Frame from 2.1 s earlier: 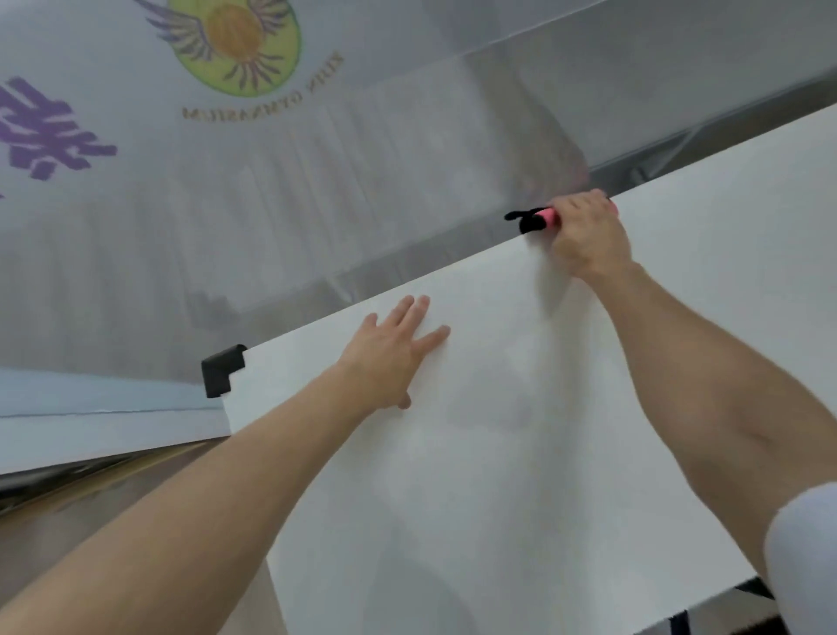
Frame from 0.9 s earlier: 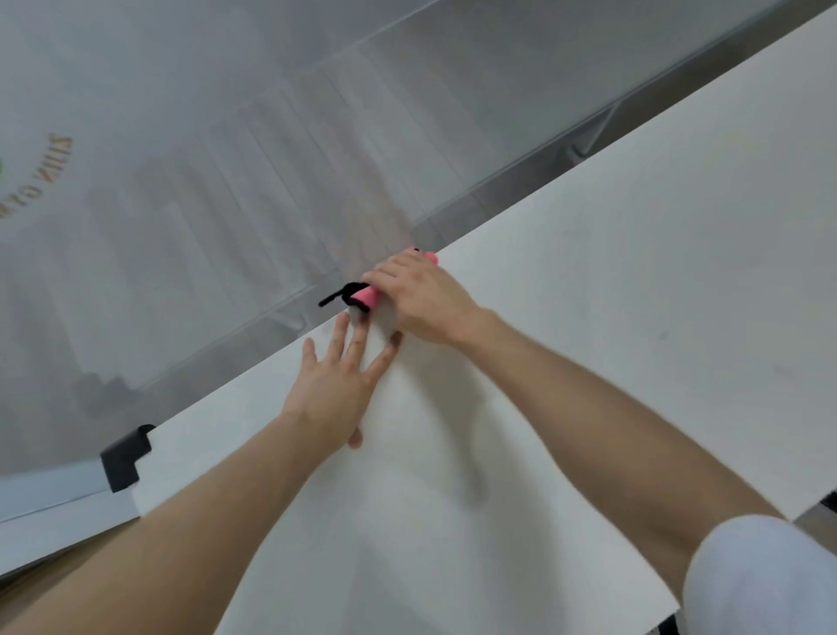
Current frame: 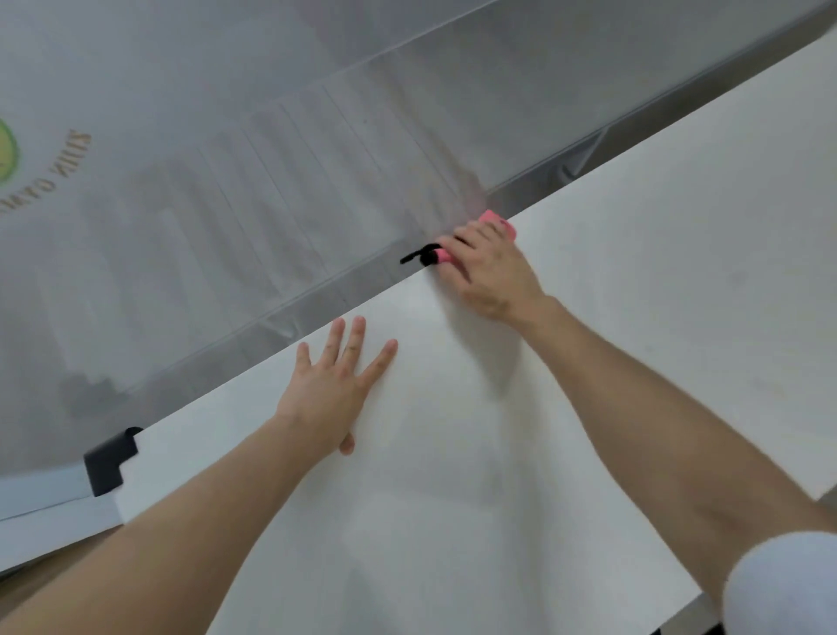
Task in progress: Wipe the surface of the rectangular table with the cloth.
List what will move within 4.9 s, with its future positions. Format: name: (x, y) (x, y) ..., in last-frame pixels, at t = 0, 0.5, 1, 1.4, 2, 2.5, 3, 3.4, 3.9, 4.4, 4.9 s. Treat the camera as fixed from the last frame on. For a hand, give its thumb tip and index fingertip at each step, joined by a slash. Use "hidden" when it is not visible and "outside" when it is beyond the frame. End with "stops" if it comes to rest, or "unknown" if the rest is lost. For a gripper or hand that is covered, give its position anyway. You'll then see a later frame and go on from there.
pink cloth with black trim: (458, 247) (348, 308) (265, 354) (308, 333) (454, 629) outside outside outside outside outside outside
left hand: (350, 436)/(391, 328) (311, 493)/(302, 413) (236, 588)/(220, 474) (235, 586)/(217, 473) outside/(284, 592) outside outside outside outside outside outside
right hand: (438, 256)/(443, 250) (330, 315)/(343, 314) (245, 363)/(264, 362) (291, 336)/(309, 332) outside/(473, 616) outside outside outside outside outside outside

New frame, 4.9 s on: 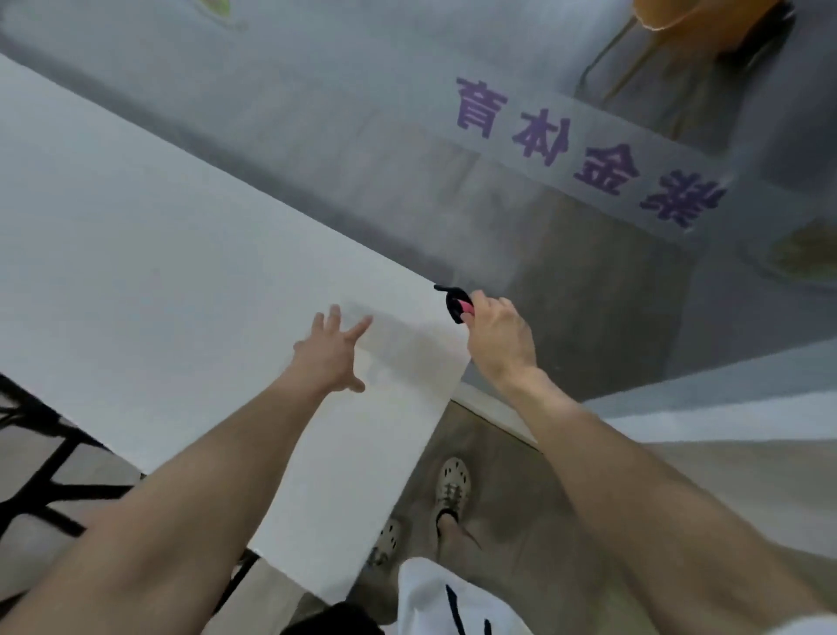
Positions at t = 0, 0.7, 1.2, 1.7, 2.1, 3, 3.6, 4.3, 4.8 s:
pink cloth with black trim: (464, 308) (402, 268) (395, 263) (388, 263) (403, 270) (457, 294) (409, 271) (272, 204) (296, 213)
left hand: (364, 388)/(367, 310) (362, 367)/(363, 290) (364, 366)/(365, 288) (365, 366)/(366, 288) (366, 366)/(367, 288) (367, 366)/(367, 290) (269, 280)/(256, 253) (249, 276)/(245, 248) (249, 275)/(245, 248)
right hand: (471, 308)/(477, 310) (395, 272)/(402, 260) (385, 256)/(395, 259) (384, 260)/(390, 253) (386, 262)/(400, 266) (450, 292)/(456, 292) (404, 269)/(415, 267) (283, 206)/(287, 199) (307, 223)/(305, 210)

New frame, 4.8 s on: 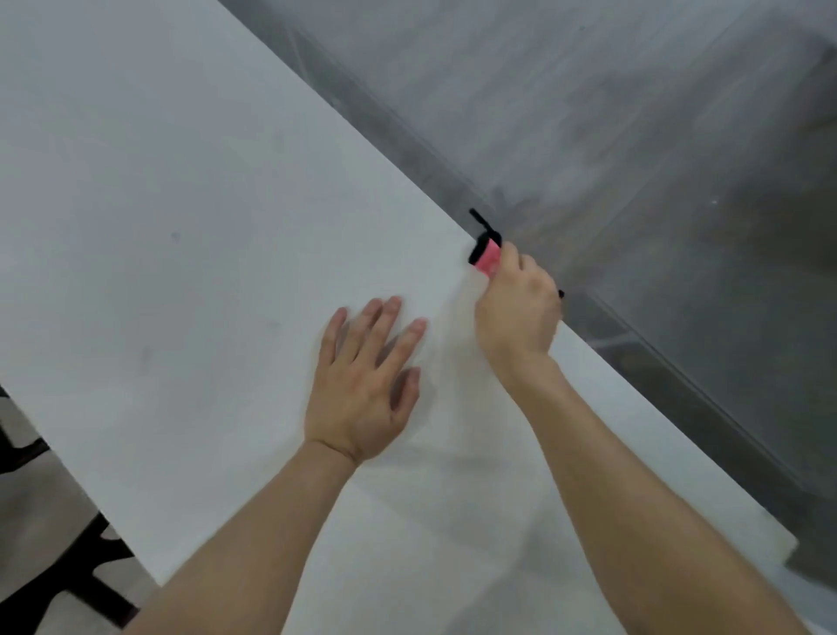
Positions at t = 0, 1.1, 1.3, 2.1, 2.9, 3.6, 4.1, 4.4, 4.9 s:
pink cloth with black trim: (494, 262) (511, 275) (395, 175) (460, 237) (306, 90) (275, 63) (440, 217) (457, 232) (515, 286)
left hand: (411, 359)/(412, 313) (409, 359)/(410, 313) (408, 358)/(410, 313) (308, 256)/(302, 214) (313, 256)/(306, 213) (311, 254)/(303, 212) (310, 254)/(313, 224) (475, 427)/(469, 360) (525, 549)/(532, 424)
right hand: (511, 287)/(508, 260) (531, 316)/(532, 281) (415, 192)/(409, 168) (492, 274)/(486, 230) (338, 119)/(329, 90) (310, 91)/(297, 52) (467, 250)/(463, 204) (495, 275)/(481, 235) (538, 309)/(525, 277)

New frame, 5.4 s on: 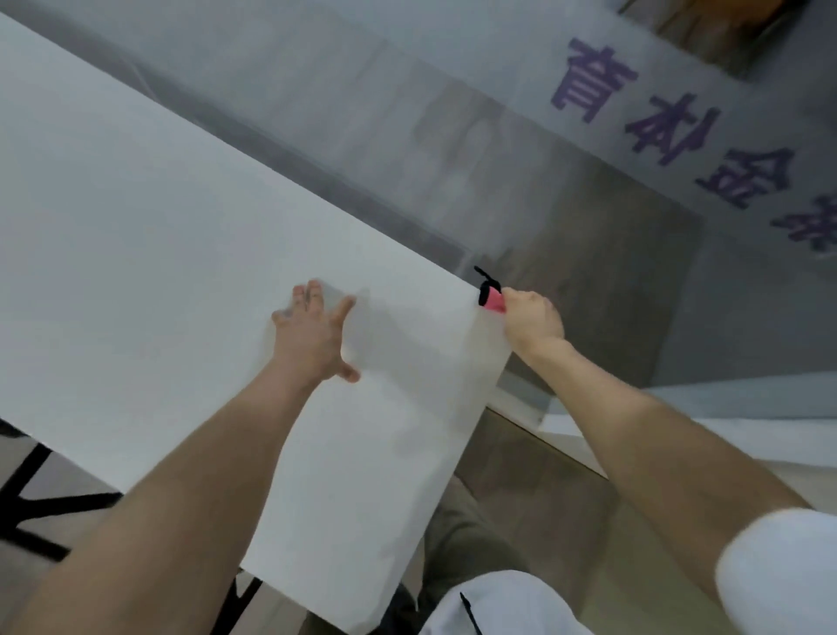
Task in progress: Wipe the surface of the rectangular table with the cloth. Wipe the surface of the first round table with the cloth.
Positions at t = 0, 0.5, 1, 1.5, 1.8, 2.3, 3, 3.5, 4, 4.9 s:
pink cloth with black trim: (497, 300) (346, 479) outside outside outside hidden hidden hidden hidden outside
left hand: (362, 376)/(348, 293) (257, 595)/(224, 569) outside outside outside unknown
right hand: (521, 306)/(513, 305) (386, 456)/(351, 452) outside outside outside unknown

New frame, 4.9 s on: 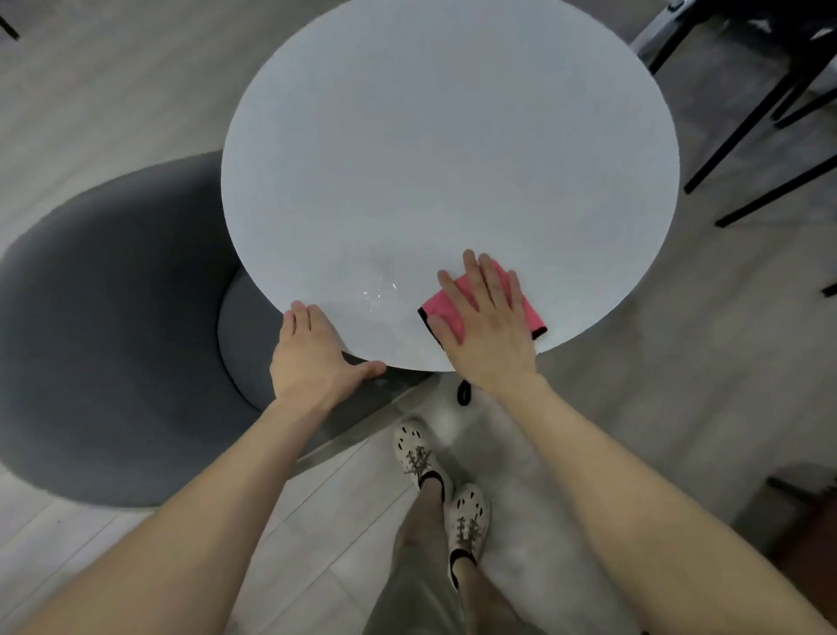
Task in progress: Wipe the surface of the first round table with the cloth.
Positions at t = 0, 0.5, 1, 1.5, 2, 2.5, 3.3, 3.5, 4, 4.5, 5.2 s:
pink cloth with black trim: (480, 309) (430, 344) (447, 333) (501, 211) (458, 148) (393, 201) (336, 294) (282, 240) (338, 311) (366, 301) (318, 197)
left hand: (386, 361)/(310, 307) (387, 355)/(314, 319) (387, 351)/(310, 304) (392, 341)/(287, 323) (391, 365)/(313, 352) (395, 368)/(314, 357) (413, 356)/(398, 371) (413, 360)/(397, 366) (414, 365)/(399, 374) (394, 366)/(372, 374) (264, 256)/(225, 196)
right hand: (439, 314)/(452, 274) (384, 349)/(415, 296) (406, 342)/(432, 282) (462, 223)/(472, 169) (438, 171)/(409, 131) (385, 234)/(338, 204) (352, 321)/(304, 335) (264, 274)/(227, 249) (352, 341)/(305, 345) (371, 337)/(325, 326) (284, 202)/(289, 166)

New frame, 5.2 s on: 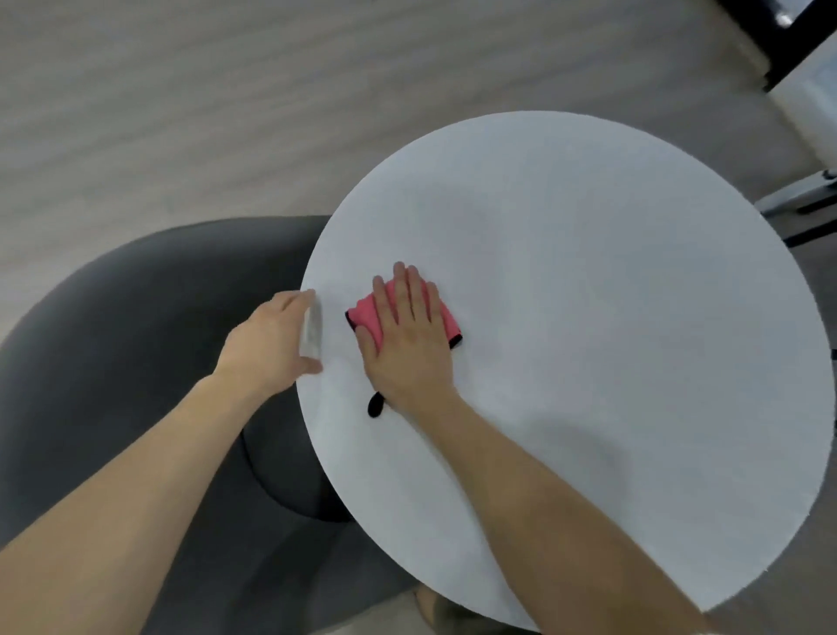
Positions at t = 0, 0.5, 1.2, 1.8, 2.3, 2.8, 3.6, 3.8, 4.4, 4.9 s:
pink cloth with black trim: (403, 323) (424, 379) (449, 518) (722, 540) (761, 497) (724, 457) (772, 380) (754, 385) (718, 479) (666, 457)
left hand: (323, 366)/(308, 285) (326, 363)/(325, 283) (343, 459)/(373, 435) (521, 551)/(516, 492) (520, 551)/(514, 489) (516, 554)/(509, 484) (705, 546)/(639, 517) (700, 544)/(634, 517) (723, 551)/(652, 526) (667, 535)/(571, 479)
right hand: (366, 321)/(385, 277) (387, 370)/(421, 333) (409, 504)/(448, 455) (694, 525)/(734, 482) (730, 475)/(773, 439) (683, 454)/(706, 400) (763, 410)/(725, 348) (743, 413)/(719, 346) (724, 534)/(668, 468) (651, 494)/(625, 434)

